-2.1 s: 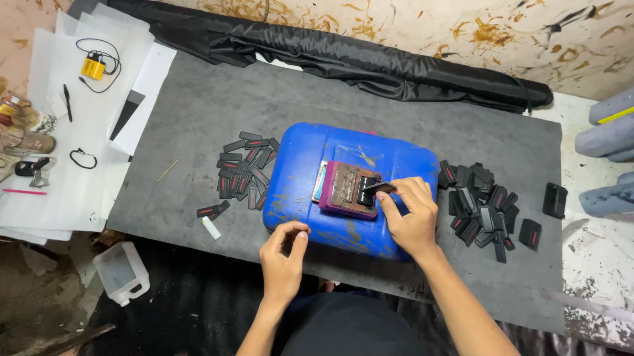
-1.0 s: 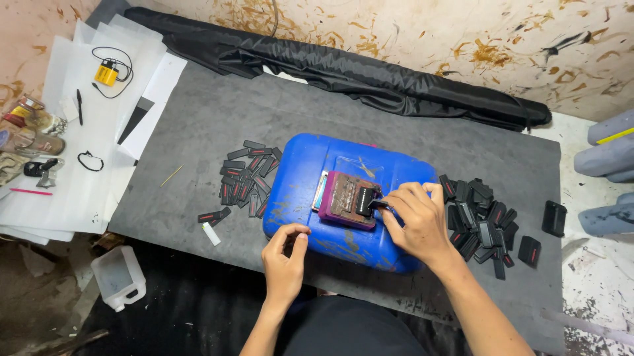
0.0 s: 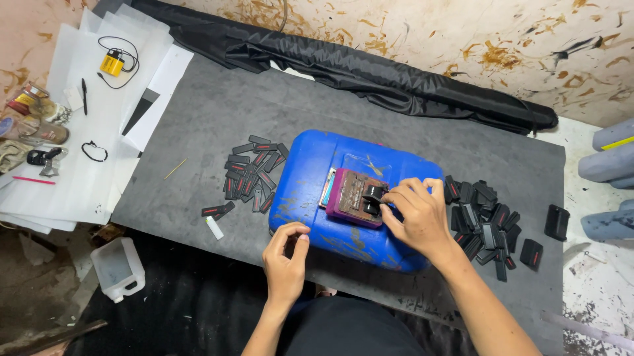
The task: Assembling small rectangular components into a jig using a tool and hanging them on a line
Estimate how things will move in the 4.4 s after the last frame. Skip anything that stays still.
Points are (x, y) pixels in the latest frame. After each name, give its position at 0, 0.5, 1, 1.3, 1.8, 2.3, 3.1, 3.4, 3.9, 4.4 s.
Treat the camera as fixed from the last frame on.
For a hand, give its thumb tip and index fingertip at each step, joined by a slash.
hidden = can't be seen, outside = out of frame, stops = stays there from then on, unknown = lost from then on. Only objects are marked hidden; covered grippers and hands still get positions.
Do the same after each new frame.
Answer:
black rectangular tag with red lettering: (375, 201) (385, 205) (389, 208) (389, 208) (392, 240) (402, 247) (386, 196) (389, 198) (394, 199) (398, 203)
left hand: (303, 236)/(309, 233) (302, 237)/(309, 234) (306, 238)/(313, 236) (307, 238)/(313, 236) (382, 247)/(376, 218) (389, 253)/(382, 248) (316, 241)/(315, 227) (312, 237)/(310, 225) (318, 236)/(316, 224) (318, 234)/(316, 223)
right hand: (382, 201)/(387, 201) (397, 205)/(401, 207) (400, 206)/(408, 212) (401, 207)/(411, 212) (394, 241)/(402, 242) (397, 249)/(401, 247) (384, 198)/(387, 196) (387, 199)/(390, 199) (392, 200)/(397, 202) (397, 201)/(400, 203)

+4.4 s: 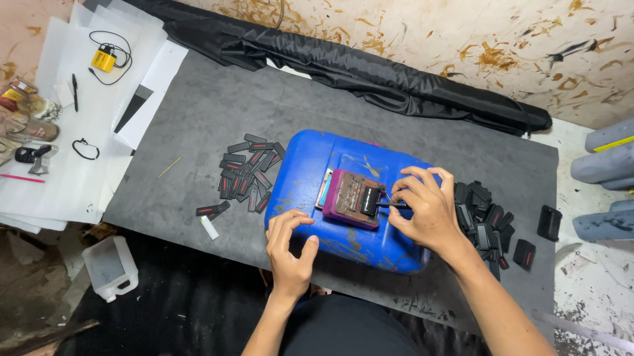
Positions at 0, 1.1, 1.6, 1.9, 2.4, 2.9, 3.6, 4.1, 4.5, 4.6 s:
black rectangular tag with red lettering: (394, 206) (403, 202) (386, 219) (379, 224) (387, 217) (380, 192) (379, 197) (383, 201) (388, 204) (388, 205)
left hand: (314, 237)/(312, 225) (306, 241)/(305, 231) (354, 233)/(352, 216) (381, 232)/(377, 223) (379, 226)/(374, 201) (313, 231)/(311, 219) (307, 233)/(305, 223) (305, 235)/(304, 225) (304, 238)/(303, 228) (302, 240)/(302, 228)
right hand: (393, 204)/(397, 205) (400, 205)/(402, 204) (377, 221)/(382, 219) (375, 228)/(378, 226) (383, 222)/(388, 220) (374, 194)/(379, 193) (376, 195)/(383, 198) (382, 200)/(385, 200) (389, 205)/(393, 203) (389, 204)/(395, 203)

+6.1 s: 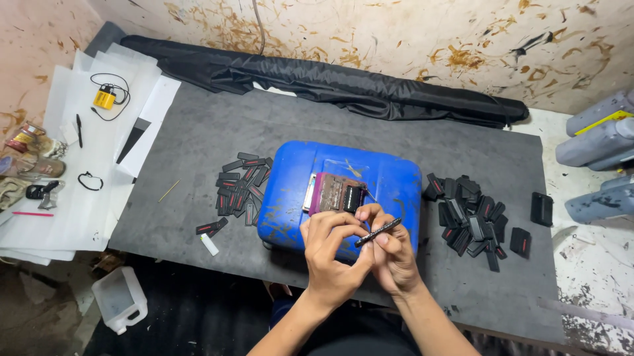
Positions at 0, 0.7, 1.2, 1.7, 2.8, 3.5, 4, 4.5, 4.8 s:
black rectangular tag with red lettering: (378, 232) (330, 233) (322, 229) (323, 224) (342, 226) (346, 233) stops
thin paint-stained applicator stick: (372, 196) (372, 196) (372, 196) (372, 196) (359, 213) (355, 215) (355, 220) (355, 218) (353, 215)
left hand: (369, 240)/(365, 236) (324, 226)/(328, 226) (316, 220)/(319, 221) (317, 216)/(321, 217) (340, 214)/(340, 223) (344, 221)/(351, 225) stops
right hand: (378, 237)/(375, 234) (399, 240)/(387, 218) unknown

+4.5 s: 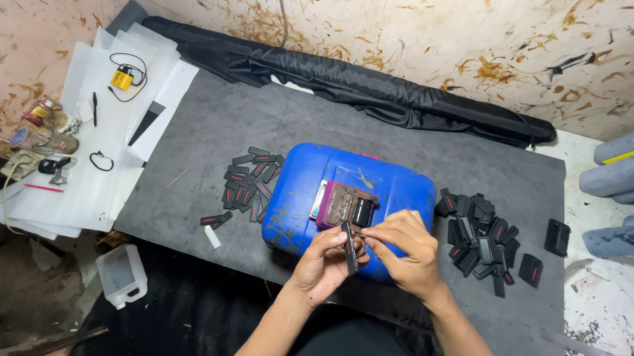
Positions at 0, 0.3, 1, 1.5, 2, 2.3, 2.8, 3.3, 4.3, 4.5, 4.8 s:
black rectangular tag with red lettering: (350, 247) (350, 248) (346, 245) (338, 237) (339, 240) (341, 244) (343, 242) (344, 241) (356, 258) (356, 257) (368, 255)
thin paint-stained applicator stick: (362, 232) (360, 228) (359, 238) (399, 241) (360, 244) (367, 243) (349, 255) (357, 246) (379, 246) (383, 249) (387, 225)
left hand: (349, 235)/(359, 235) (349, 235)/(358, 236) (345, 233)/(351, 236) (334, 228)/(336, 229) (338, 236)/(340, 235) (342, 242)/(341, 241) (339, 244)/(341, 241) (338, 242)/(341, 239) (355, 264)/(352, 234) stops
right hand: (367, 237)/(365, 232) (366, 234)/(364, 229) (363, 246)/(363, 240) (398, 248)/(397, 244) (367, 254)/(366, 251) (370, 254)/(370, 250) (358, 262)/(357, 259) (362, 257)/(360, 254) (361, 257)/(364, 250) (367, 257)/(371, 254) (381, 253)/(384, 252)

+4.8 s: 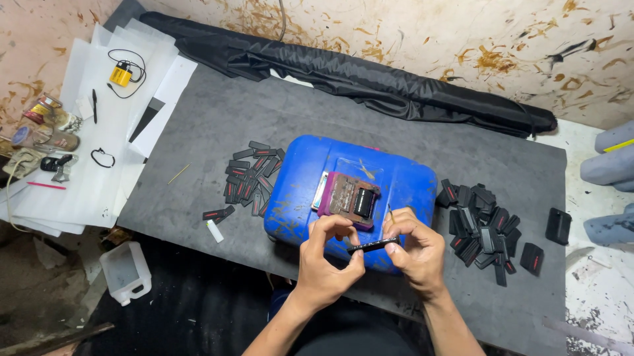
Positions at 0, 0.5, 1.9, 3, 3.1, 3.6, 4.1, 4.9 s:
black rectangular tag with red lettering: (373, 244) (365, 237) (357, 235) (358, 229) (356, 229) (353, 228) (354, 230) (372, 252)
thin paint-stained applicator stick: (391, 215) (422, 208) (382, 232) (359, 244) (359, 243) (352, 250) (364, 236) (415, 212)
left hand: (360, 254)/(352, 225) (352, 244)/(345, 229) (350, 242)/(336, 226) (346, 238)/(336, 224) (345, 236)/(335, 224) (342, 238)/(331, 222) (345, 236)/(331, 224) (361, 255)/(348, 219)
right hand: (386, 242)/(388, 241) (411, 229)/(404, 214) (387, 244)/(388, 240) (368, 252)/(367, 250) (369, 252)/(368, 250) (361, 254)/(360, 251) (374, 243)/(374, 241) (420, 223)/(417, 220)

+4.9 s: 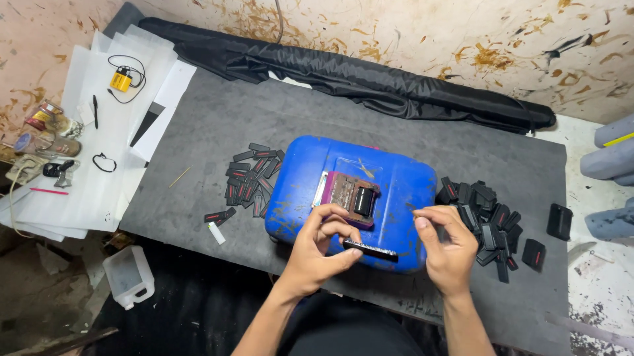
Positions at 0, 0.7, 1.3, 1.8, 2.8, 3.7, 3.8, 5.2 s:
black rectangular tag with red lettering: (371, 250) (362, 280) (356, 272) (350, 261) (345, 215) (345, 222) (345, 223) (328, 250)
thin paint-stained applicator stick: (413, 210) (353, 253) (360, 258) (375, 272) (391, 206) (379, 203) stops
left hand: (360, 253)/(346, 217) (354, 278)/(354, 229) (347, 270)/(347, 219) (343, 259)/(339, 212) (334, 225)/(320, 202) (338, 228)/(323, 205) (339, 229)/(323, 205) (249, 249)/(247, 230)
right hand: (419, 220)/(416, 217) (364, 253)/(363, 250) (368, 259)/(367, 253) (386, 270)/(383, 264) (394, 212)/(392, 213) (394, 227)/(392, 204) (390, 232)/(384, 209) (328, 261)/(327, 256)

